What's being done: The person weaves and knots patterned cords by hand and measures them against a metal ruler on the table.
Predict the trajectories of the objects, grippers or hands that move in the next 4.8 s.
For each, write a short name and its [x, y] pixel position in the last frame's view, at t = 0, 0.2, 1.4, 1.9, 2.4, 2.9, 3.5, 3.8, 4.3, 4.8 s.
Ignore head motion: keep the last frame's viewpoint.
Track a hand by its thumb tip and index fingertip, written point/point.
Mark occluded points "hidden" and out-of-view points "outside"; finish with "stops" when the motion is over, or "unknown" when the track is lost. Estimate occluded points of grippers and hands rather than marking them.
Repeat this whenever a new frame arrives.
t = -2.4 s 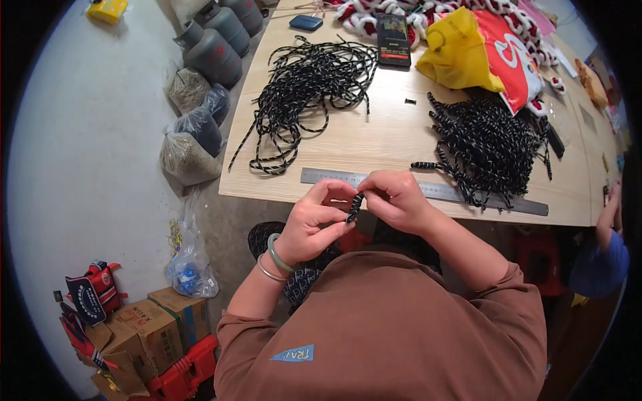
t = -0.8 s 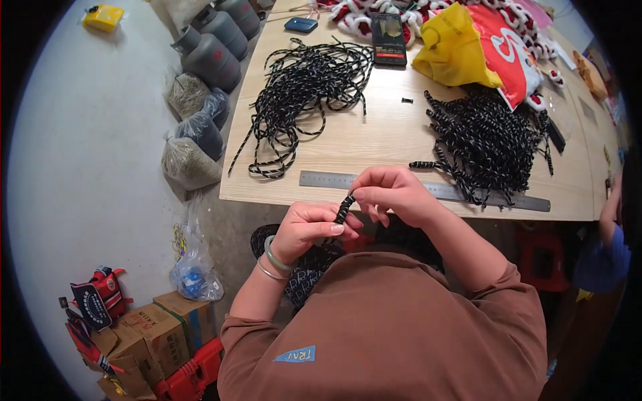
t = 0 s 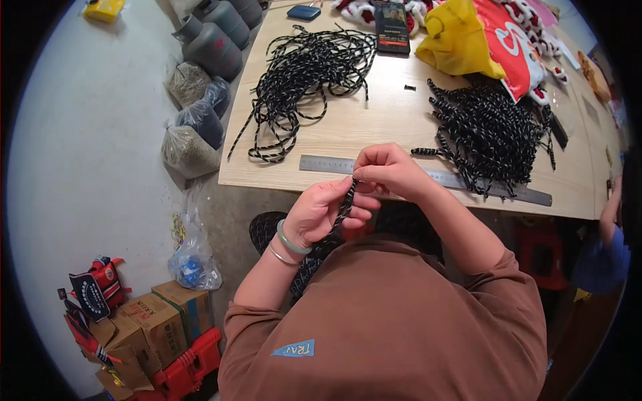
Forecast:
knotted black patterned cord: [346, 204] [348, 206] [321, 180] [318, 177] [322, 179] [329, 181] [331, 186] [334, 197] [341, 199] [342, 198]
left hand: [344, 176]/[366, 188] [348, 179]/[367, 188] [286, 149]/[305, 145] [291, 158]/[312, 151] [288, 157]/[305, 148] [301, 156]/[317, 150] [317, 171]/[338, 168] [327, 178]/[344, 186] [335, 172]/[351, 185] [337, 173]/[353, 184]
right hand: [356, 173]/[359, 179] [358, 177]/[358, 181] [345, 199]/[334, 197] [355, 209]/[344, 206] [362, 201]/[344, 192] [350, 227]/[335, 203] [348, 163]/[337, 152] [347, 179]/[334, 173] [347, 175]/[349, 173] [345, 173]/[344, 175]

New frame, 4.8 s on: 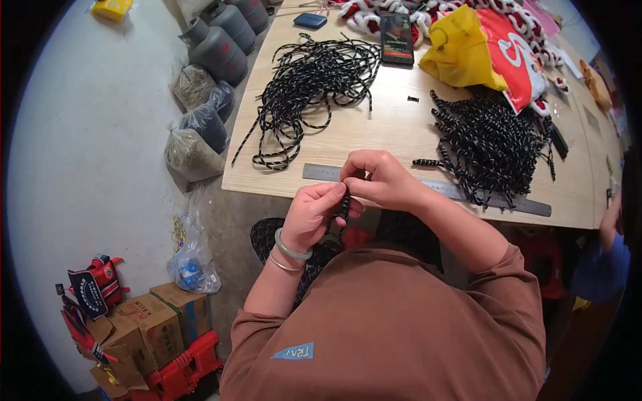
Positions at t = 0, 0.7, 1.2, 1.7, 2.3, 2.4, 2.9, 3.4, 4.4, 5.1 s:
knotted black patterned cord: [344, 208] [346, 208] [342, 197] [333, 183] [340, 183] [336, 176] [337, 192] [342, 192] [347, 198] [351, 198]
left hand: [340, 183]/[356, 193] [343, 186]/[357, 197] [334, 176]/[351, 185] [303, 158]/[317, 151] [312, 169]/[323, 160] [320, 176]/[324, 164] [342, 203]/[339, 186] [343, 200]/[342, 188] [349, 207]/[349, 193] [349, 207]/[342, 194]
right hand: [347, 183]/[346, 185] [354, 187]/[354, 182] [349, 178]/[346, 173] [351, 186]/[331, 205] [345, 193]/[335, 179] [345, 186]/[338, 177] [355, 201]/[351, 191] [360, 198]/[360, 193] [361, 202]/[360, 198] [358, 196]/[358, 205]

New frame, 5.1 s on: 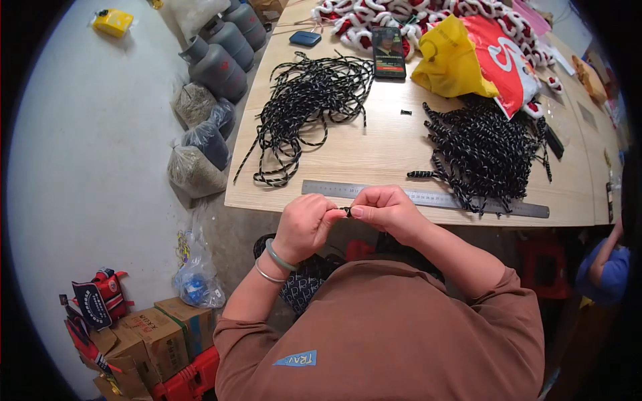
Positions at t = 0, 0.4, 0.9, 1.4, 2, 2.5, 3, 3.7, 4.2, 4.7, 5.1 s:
long black patterned cord: hidden hidden hidden hidden hidden hidden hidden [369, 145] [373, 153] [356, 176] [355, 175]
left hand: [345, 220]/[338, 208] [348, 221]/[342, 211] [341, 222]/[335, 207] [335, 218]/[333, 202] [332, 217]/[332, 202] [288, 162]/[277, 152] [353, 126]/[356, 108] [362, 134]/[371, 127] [364, 155]/[360, 151] [347, 179]/[346, 177] [347, 179]/[348, 173]
right hand: [353, 210]/[353, 218] [354, 213]/[352, 220] [357, 211]/[355, 212] [353, 212]/[353, 207] [360, 216]/[358, 210] [347, 351]/[347, 335] [513, 400]/outside [528, 343]/[475, 352] [395, 147]/[397, 149] [368, 183]/[368, 183] [362, 181]/[366, 190]

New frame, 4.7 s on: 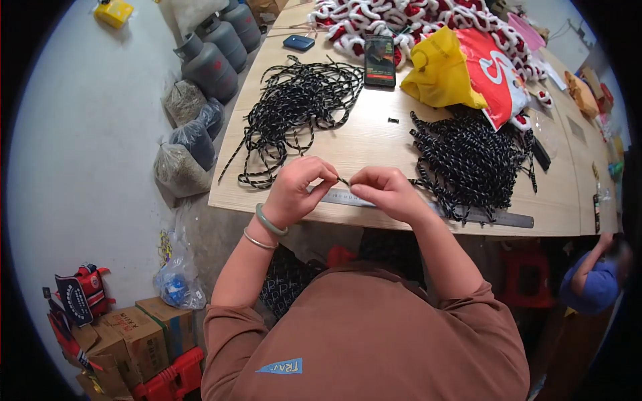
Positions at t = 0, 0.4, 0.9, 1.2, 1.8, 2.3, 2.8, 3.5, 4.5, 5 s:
long black patterned cord: [340, 180] [339, 180] [341, 196] [344, 212] [351, 208] [347, 210] [346, 212] [344, 202] stops
left hand: [331, 184]/[330, 181] [331, 183]/[333, 177] [338, 206]/[338, 200] [333, 213]/[338, 205] [338, 216]/[340, 208] [347, 225]/[349, 213] [348, 218]/[348, 206] [340, 207]/[345, 197] [341, 207]/[343, 201] [340, 208]/[339, 203]
right hand: [352, 188]/[352, 188] [346, 186]/[350, 195] [361, 194]/[357, 190] [357, 221]/[355, 225] [368, 196]/[365, 209] [357, 215]/[353, 211] [357, 213]/[354, 213] [352, 203]/[354, 200] [353, 204]/[349, 203] [354, 210]/[353, 209]

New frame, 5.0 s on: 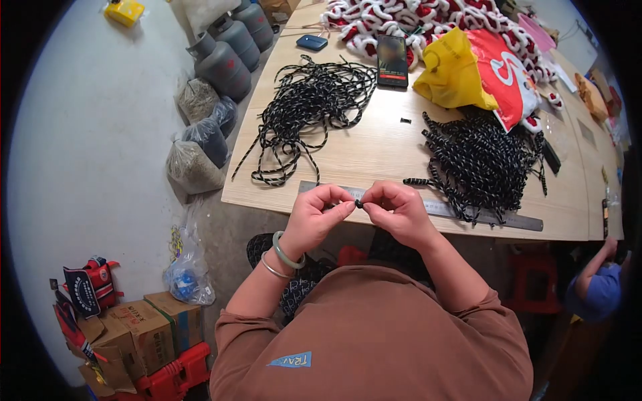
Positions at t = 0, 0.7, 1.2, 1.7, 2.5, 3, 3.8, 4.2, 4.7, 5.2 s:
long black patterned cord: [358, 204] [358, 218] [356, 209] [359, 233] [310, 235] [340, 210] [350, 217] [345, 207] stops
left hand: [353, 206]/[352, 201] [356, 218]/[355, 218] [347, 208]/[348, 209] [353, 234]/[350, 236] [325, 237]/[318, 196] [327, 212]/[330, 202] [347, 218]/[353, 209] [344, 213]/[345, 204] [346, 213]/[348, 205] [341, 207]/[341, 203]
right hand: [366, 208]/[365, 207] [365, 224]/[370, 218] [360, 217]/[368, 212] [375, 243]/[384, 235] [328, 233]/[335, 240] [357, 217]/[350, 224] [358, 218]/[356, 218] [353, 216]/[354, 210] [354, 210]/[357, 205] [354, 209]/[348, 205]

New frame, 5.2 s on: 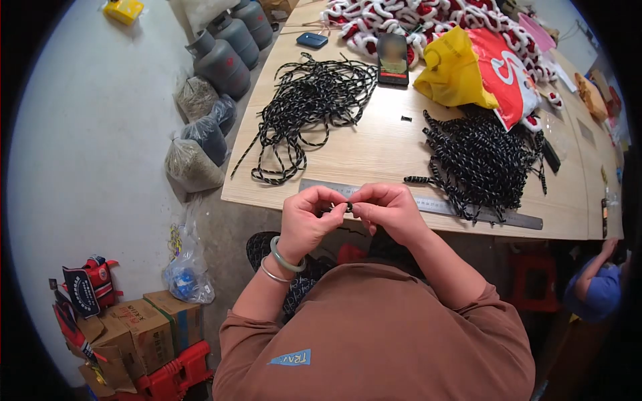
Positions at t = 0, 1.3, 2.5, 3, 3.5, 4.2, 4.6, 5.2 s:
long black patterned cord: [349, 208] [351, 215] [346, 207] [336, 204] [321, 191] [351, 195] stops
left hand: [343, 205]/[343, 201] [349, 220]/[349, 218] [338, 219]/[339, 222] [321, 195]/[325, 192] [328, 220]/[313, 187] [342, 221]/[323, 186] [341, 223]/[324, 186] [344, 219]/[333, 187]
right hand: [356, 207]/[350, 203] [362, 222]/[361, 214] [357, 231]/[352, 194] [349, 217]/[350, 214] [333, 195]/[335, 195] [377, 200]/[380, 198] stops

